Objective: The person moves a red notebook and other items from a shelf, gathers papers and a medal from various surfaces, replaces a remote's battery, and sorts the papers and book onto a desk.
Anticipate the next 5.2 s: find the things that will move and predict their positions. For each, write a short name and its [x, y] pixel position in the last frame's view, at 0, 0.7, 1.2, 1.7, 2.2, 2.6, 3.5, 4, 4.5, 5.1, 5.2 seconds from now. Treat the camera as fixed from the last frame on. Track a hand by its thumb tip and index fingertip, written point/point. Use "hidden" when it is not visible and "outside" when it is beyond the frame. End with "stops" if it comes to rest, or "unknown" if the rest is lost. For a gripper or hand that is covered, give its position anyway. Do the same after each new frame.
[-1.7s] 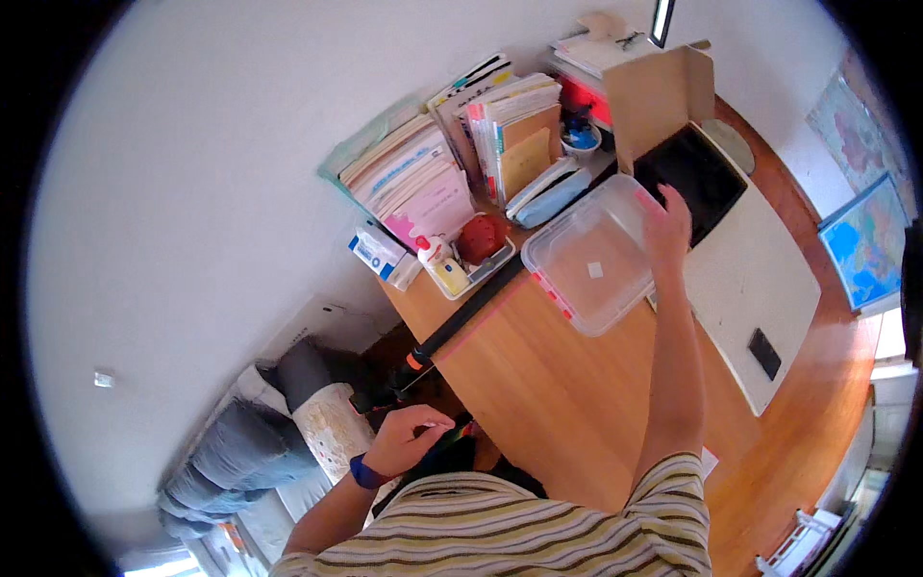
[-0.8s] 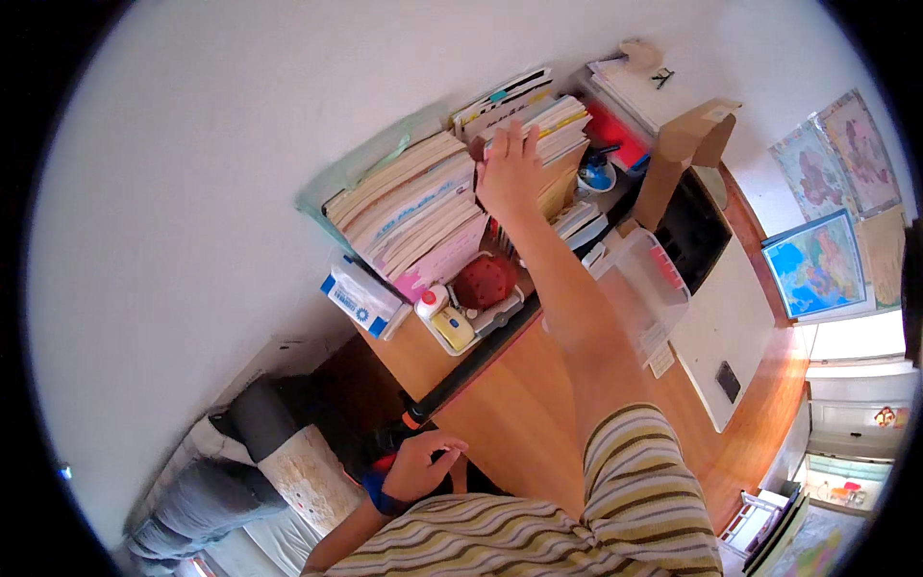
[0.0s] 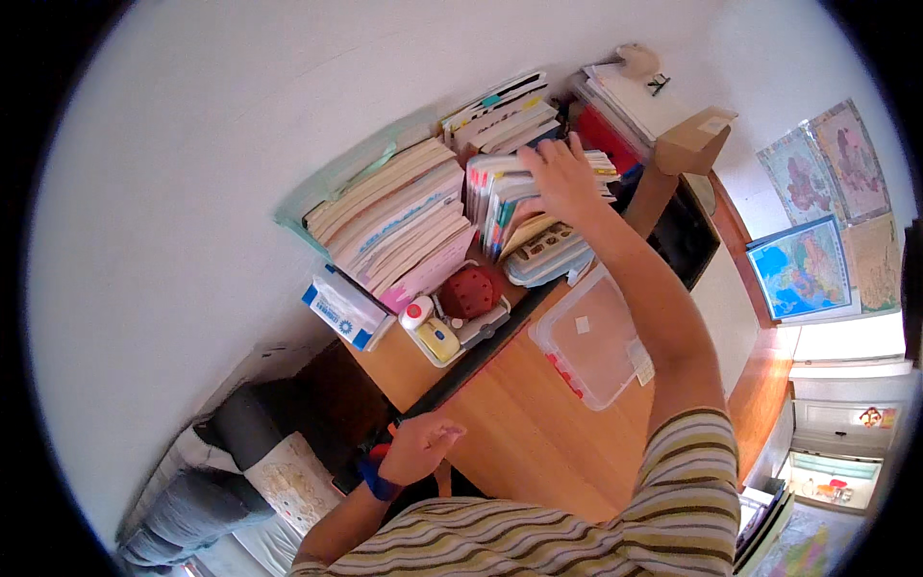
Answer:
bunch of upright books with brown cover: [531, 196] [528, 185] [532, 166] stops
light blue pencil case: [548, 258] [548, 258] [534, 242] [546, 242] [548, 243] [548, 243] [548, 243] [548, 243] [548, 243] hidden hidden
cream calculator: [640, 362] [640, 362] [640, 362] [640, 362] [640, 362] [640, 362] [636, 393] [635, 401] stops
medal with multicolored ribbon: [378, 470] [380, 462] [374, 482] [376, 484] [383, 514] [418, 555] outside [390, 576] [435, 572] outside outside
left hand: [455, 434]/[460, 429] [462, 414]/[468, 411] [451, 429]/[458, 424] [445, 445]/[451, 440] [460, 465]/[468, 460] [484, 502]/[493, 497] [477, 546]/[480, 537] [463, 547]/[470, 547] outside outside outside
right hand: [532, 203]/[529, 152] [546, 159]/[522, 137] [549, 218]/[575, 215] [529, 217]/[565, 212] [598, 278]/[613, 258] [636, 379]/[647, 375] [610, 399]/[639, 386] [535, 474]/[533, 465] [444, 545]/[445, 529] outside outside

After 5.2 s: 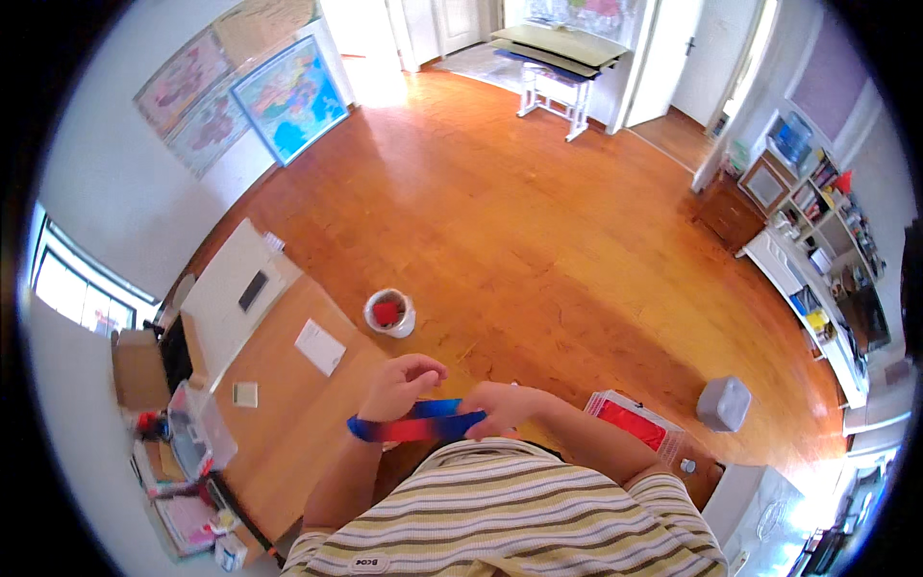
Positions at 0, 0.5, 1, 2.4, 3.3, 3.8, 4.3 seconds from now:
medal with multicolored ribbon: [425, 423] [457, 253] [396, 172] [252, 136] [251, 141] stops
left hand: [434, 376]/[442, 371] [491, 288]/[510, 299] [413, 223]/[412, 226] [229, 141]/[233, 141] [231, 159]/[228, 141] [223, 159]/[221, 137] [223, 159]/[225, 137]
right hand: [470, 435]/[471, 427] [477, 163]/[449, 152] [423, 83]/[407, 85] [258, 123]/[257, 128] [257, 118]/[252, 116] [261, 112]/[254, 112] [262, 118]/[260, 120]

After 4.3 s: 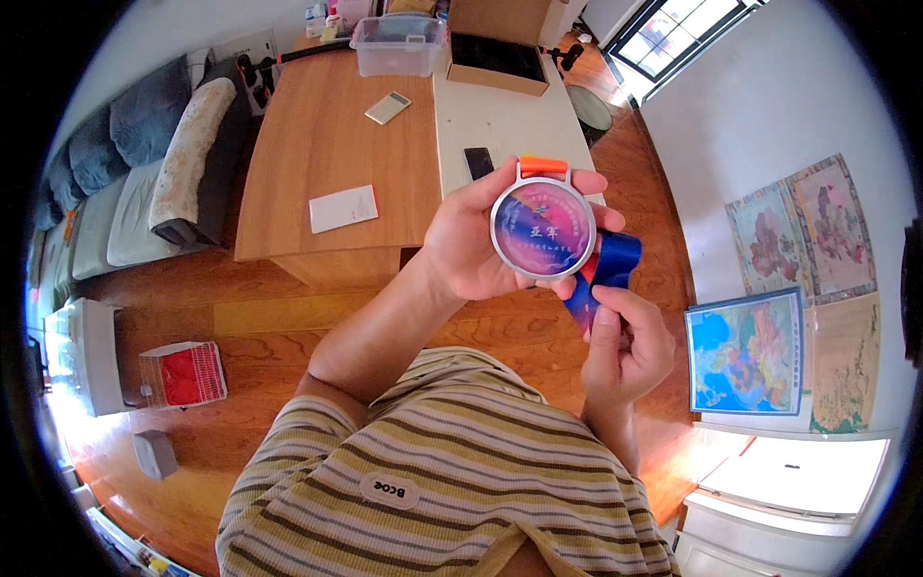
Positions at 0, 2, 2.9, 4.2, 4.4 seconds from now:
medal with multicolored ribbon: [542, 228] [518, 69] [557, 58] [570, 41] [547, 38]
left hand: [507, 150]/[595, 177] [515, 54]/[511, 48] [576, 44]/[568, 35] [576, 31]/[568, 22] [544, 30]/[536, 25]
right hand: [606, 299]/[601, 291] [539, 115]/[523, 114] [565, 81]/[562, 74] [562, 71]/[551, 64] [558, 77]/[555, 84]

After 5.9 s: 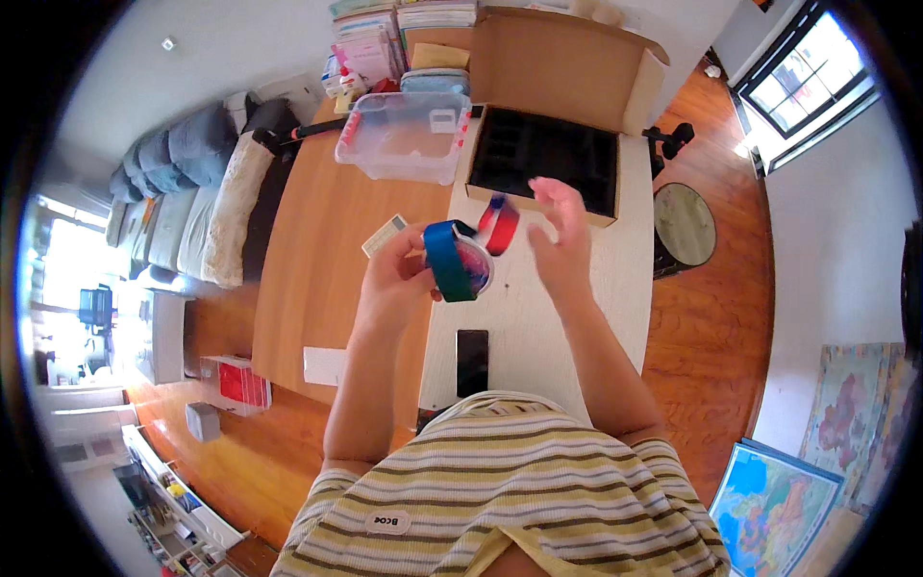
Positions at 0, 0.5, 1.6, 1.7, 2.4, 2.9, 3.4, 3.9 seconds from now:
cream calculator: [384, 237] [384, 237] [384, 237] [384, 237] [384, 237] [384, 237] [394, 239] [394, 429]
medal with multicolored ribbon: [461, 264] [448, 236] [426, 134] [429, 138] [435, 161] stops
left hand: [442, 270]/[443, 233] [432, 240]/[432, 223] [465, 269]/[466, 277] [484, 291]/[481, 303] [500, 290]/[494, 304] [454, 281]/[457, 291] [406, 259]/[378, 234] [417, 446]/[385, 419]
right hand: [531, 219]/[531, 186] [453, 269]/[447, 258] [431, 129]/[439, 132] [436, 124]/[444, 125] [429, 136]/[430, 132] [504, 375]/[515, 378] [512, 405]/[515, 403] [470, 395]/[472, 402]

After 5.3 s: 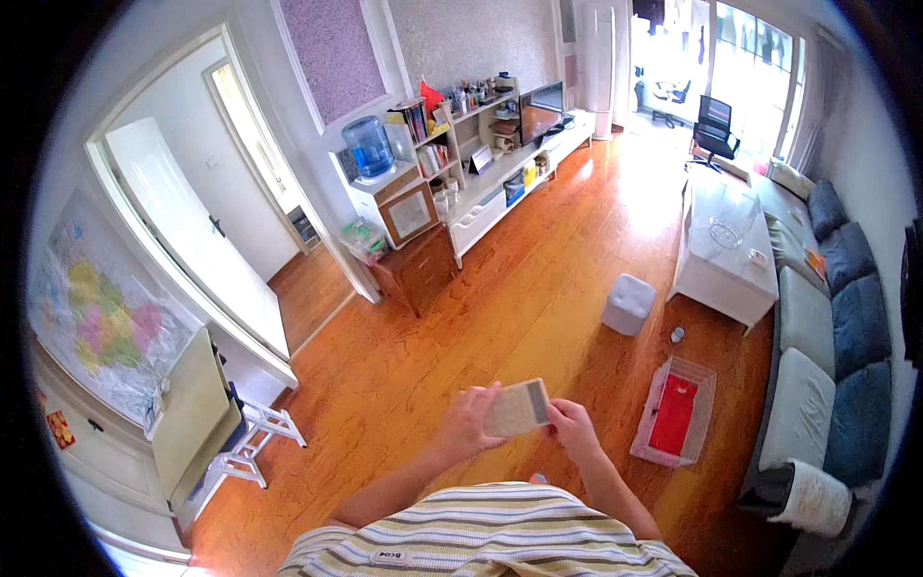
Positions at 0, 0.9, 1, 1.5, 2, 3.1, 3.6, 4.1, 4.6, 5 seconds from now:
cream calculator: [516, 408] [551, 164] [540, 150] [504, 115] [512, 101] [508, 87] stops
black remote control: hidden hidden [494, 100] [494, 100] [494, 100] [494, 100] [488, 125] [499, 179] [509, 233] [509, 233]
left hand: [507, 440]/[500, 387] [549, 187]/[537, 165] [541, 170]/[526, 151] [507, 135]/[489, 122] [510, 114]/[500, 103] [508, 97]/[497, 90] [506, 107]/[502, 106] [504, 112]/[503, 111] [527, 185]/[525, 192] [527, 201]/[528, 206]
right hand: [549, 405]/[541, 414] [574, 177]/[569, 182] [561, 160]/[558, 166] [517, 121]/[514, 127] [525, 107]/[523, 110] [520, 96]/[519, 97] [517, 98]/[518, 98] [530, 123]/[531, 124] [539, 170]/[541, 172] [540, 176]/[543, 178]

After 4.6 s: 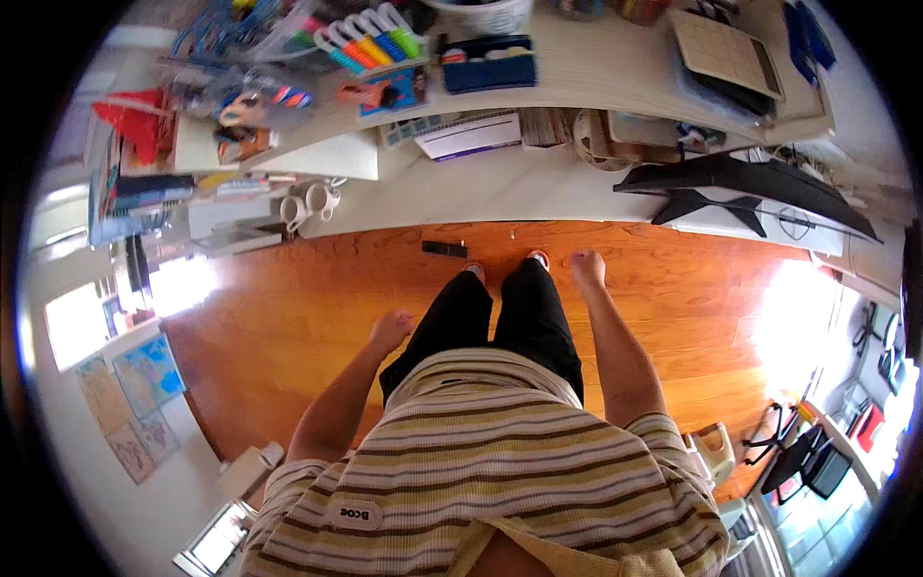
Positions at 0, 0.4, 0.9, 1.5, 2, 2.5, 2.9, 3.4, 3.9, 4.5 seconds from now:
black remote control: [444, 250] [444, 250] [444, 250] [442, 250] [430, 255] [423, 271] [437, 278] [452, 283] [446, 274] [451, 279]
small gold and black battery: [463, 244] [463, 244] [463, 244] [463, 244] [456, 249] [448, 254] [441, 260] [455, 266] [446, 252] [453, 261]
small gold and black battery: [512, 235] [512, 235] [512, 235] [518, 243] [468, 257] hidden hidden hidden [470, 258] [455, 268]
left hand: [414, 324]/[411, 318] [406, 323]/[409, 323] [433, 279]/[436, 280] [447, 241]/[434, 257] [440, 253]/[422, 255] [430, 276]/[414, 266] [442, 288]/[428, 267] [456, 292]/[445, 273] [452, 282]/[439, 263] [458, 290]/[443, 269]
right hand: [572, 255]/[572, 259] [564, 258]/[570, 263] [500, 270]/[501, 275] [518, 250]/[524, 244] [468, 249]/[477, 247] [470, 255]/[472, 251] [437, 265]/[442, 260] [454, 269]/[452, 264] [474, 258]/[472, 251] [461, 271]/[463, 267]

